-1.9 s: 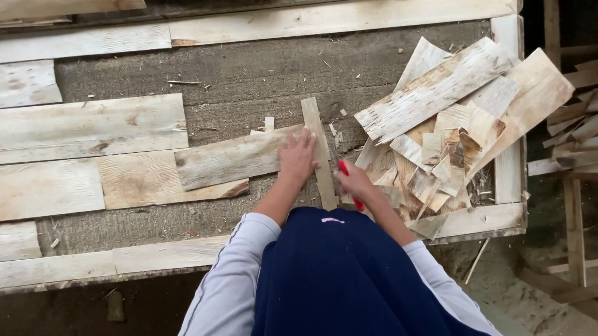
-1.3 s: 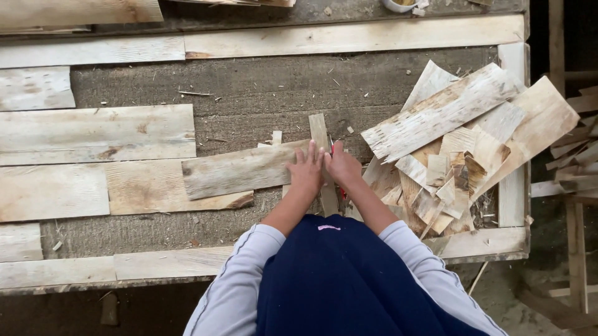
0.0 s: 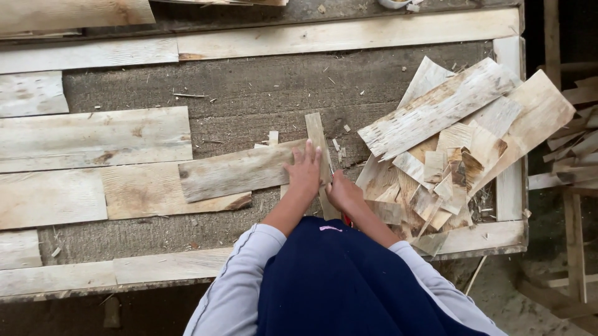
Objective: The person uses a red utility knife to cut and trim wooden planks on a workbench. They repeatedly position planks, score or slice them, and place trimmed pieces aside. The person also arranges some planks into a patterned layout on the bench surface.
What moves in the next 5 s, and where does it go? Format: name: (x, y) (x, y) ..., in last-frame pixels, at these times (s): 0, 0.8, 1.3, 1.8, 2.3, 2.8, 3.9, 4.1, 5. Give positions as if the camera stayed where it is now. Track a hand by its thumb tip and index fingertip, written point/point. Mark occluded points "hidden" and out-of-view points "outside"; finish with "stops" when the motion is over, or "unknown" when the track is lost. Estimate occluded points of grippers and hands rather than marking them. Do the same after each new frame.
red utility knife: (340, 198) (337, 175) (339, 181) (344, 202) (353, 214) (353, 209) (336, 173) (338, 178) (341, 194)
right hand: (327, 183)/(335, 181) (324, 156)/(333, 155) (323, 159)/(334, 154) (328, 185)/(338, 184) (334, 199)/(343, 198) (334, 195)/(342, 195) (322, 154)/(331, 153) (322, 160)/(330, 158) (328, 188)/(335, 187)

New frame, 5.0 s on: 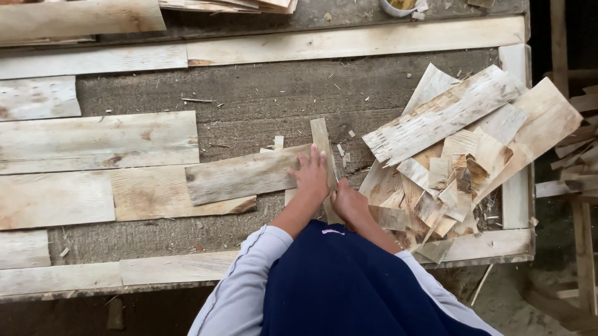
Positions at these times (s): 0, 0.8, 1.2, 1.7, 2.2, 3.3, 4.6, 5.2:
red utility knife: (345, 199) (347, 206) (343, 191) (342, 195) (343, 197) (345, 212) (348, 203) (350, 192)
left hand: (329, 188)/(322, 156) (329, 185)/(322, 154) (324, 180)/(322, 154) (320, 174)/(323, 153) (322, 176)/(322, 153) (329, 185)/(322, 152) (330, 185)/(322, 153) (321, 182)/(319, 153)
right hand: (333, 192)/(340, 191) (334, 198)/(344, 197) (331, 176)/(340, 176) (329, 177)/(340, 172) (329, 178)/(339, 175) (333, 202)/(342, 201) (335, 193)/(345, 193) (323, 199)/(334, 179)

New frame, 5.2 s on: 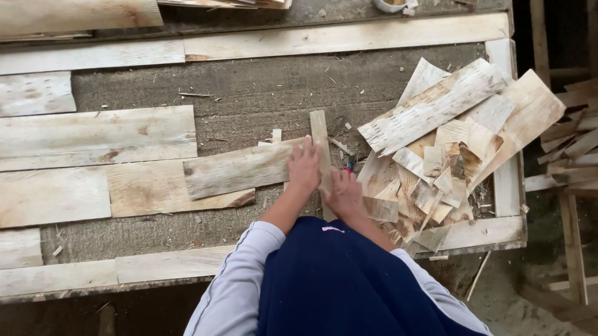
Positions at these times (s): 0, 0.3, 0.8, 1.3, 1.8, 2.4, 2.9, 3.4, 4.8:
narrow wooden straightedge strip: (324, 165) (346, 163) (347, 158) stops
gray-brown veneer plank: (257, 168) (259, 167) (258, 171) (268, 146) (225, 120) (183, 86) (151, 84) stops
left hand: (320, 175)/(317, 146) (313, 173)/(307, 142) (310, 157)/(314, 149) (314, 173)/(323, 151) (254, 154)/(245, 150) (191, 130)/(172, 114) (174, 106)/(157, 94) (171, 106)/(153, 94) (168, 106)/(150, 94)
right hand: (322, 191)/(333, 171) (332, 185)/(341, 176) (336, 175)/(342, 158) (345, 157)/(346, 144) (309, 142)/(313, 131) (252, 91)/(257, 80) (219, 82)/(223, 69) stops

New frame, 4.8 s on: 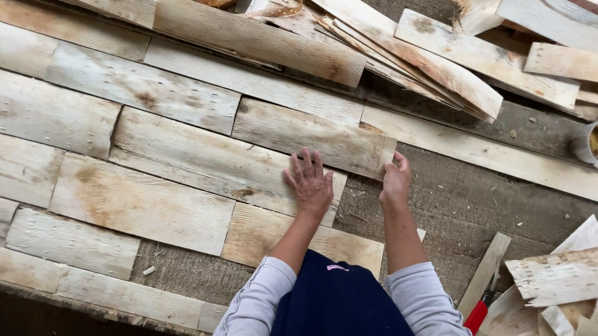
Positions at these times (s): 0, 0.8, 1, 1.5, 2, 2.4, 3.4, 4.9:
left hand: (331, 171)/(316, 152) (331, 172)/(316, 152) (331, 172)/(316, 151) (330, 171)/(315, 152) (331, 172)/(315, 153) (332, 172)/(315, 152) (332, 172)/(315, 152) (380, 257)/(383, 229)
right hand: (387, 165)/(394, 152) (388, 165)/(395, 153) (387, 165)/(394, 152) (384, 166)/(390, 157) (380, 166)/(388, 159) (381, 167)/(388, 159) (381, 166)/(389, 158) (385, 229)/(382, 221)

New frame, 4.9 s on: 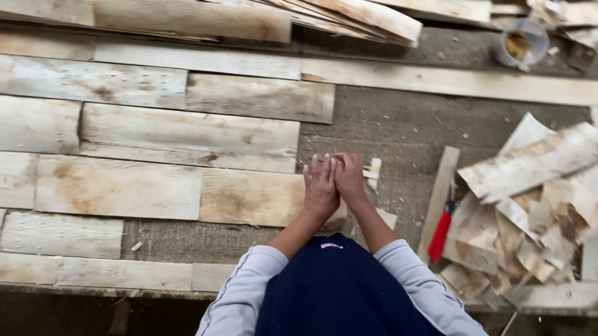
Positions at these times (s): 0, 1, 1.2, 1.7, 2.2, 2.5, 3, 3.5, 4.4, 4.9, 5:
red utility knife: (442, 227) (439, 232) (441, 232) (473, 237) (501, 237) (494, 219) (481, 216) (448, 246) (319, 261) (283, 262) (281, 263)
white speckled veneer plank: (534, 161) (534, 161) (534, 161) (534, 161) (528, 147) (520, 135) (463, 149) (338, 182) (233, 242) (198, 250) (196, 250)
left hand: (339, 189)/(335, 161) (438, 227)/(429, 215) (442, 225)/(429, 213) (459, 197)/(456, 200) (450, 184)/(445, 177) (429, 189)/(426, 185) (392, 197)/(393, 179) (350, 205)/(344, 198) (259, 247)/(235, 239) (221, 250)/(197, 245) (218, 250)/(196, 244)
right hand: (339, 162)/(335, 156) (443, 222)/(459, 210) (439, 227)/(456, 213) (480, 221)/(478, 217) (514, 217)/(520, 210) (506, 198)/(515, 191) (480, 196)/(489, 186) (430, 225)/(441, 212) (301, 249)/(307, 244) (263, 252)/(267, 245) (261, 253)/(266, 246)

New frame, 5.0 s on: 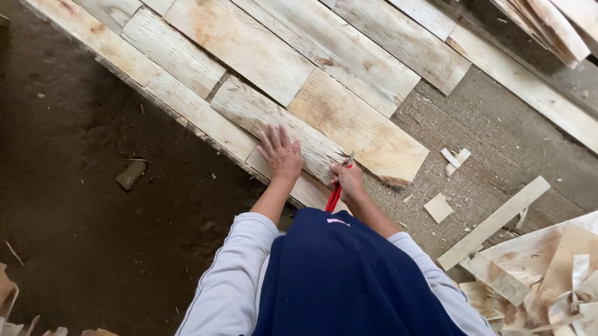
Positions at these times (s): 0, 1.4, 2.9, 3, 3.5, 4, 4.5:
red utility knife: (338, 187) (344, 184) (342, 174) (342, 174) (345, 174) (374, 186) (466, 241)
right hand: (331, 166)/(338, 163) (335, 166)/(340, 159) (328, 171)/(338, 159) (329, 170)/(338, 159) (331, 171)/(340, 159) (369, 183)/(377, 173) (462, 235)/(474, 234)

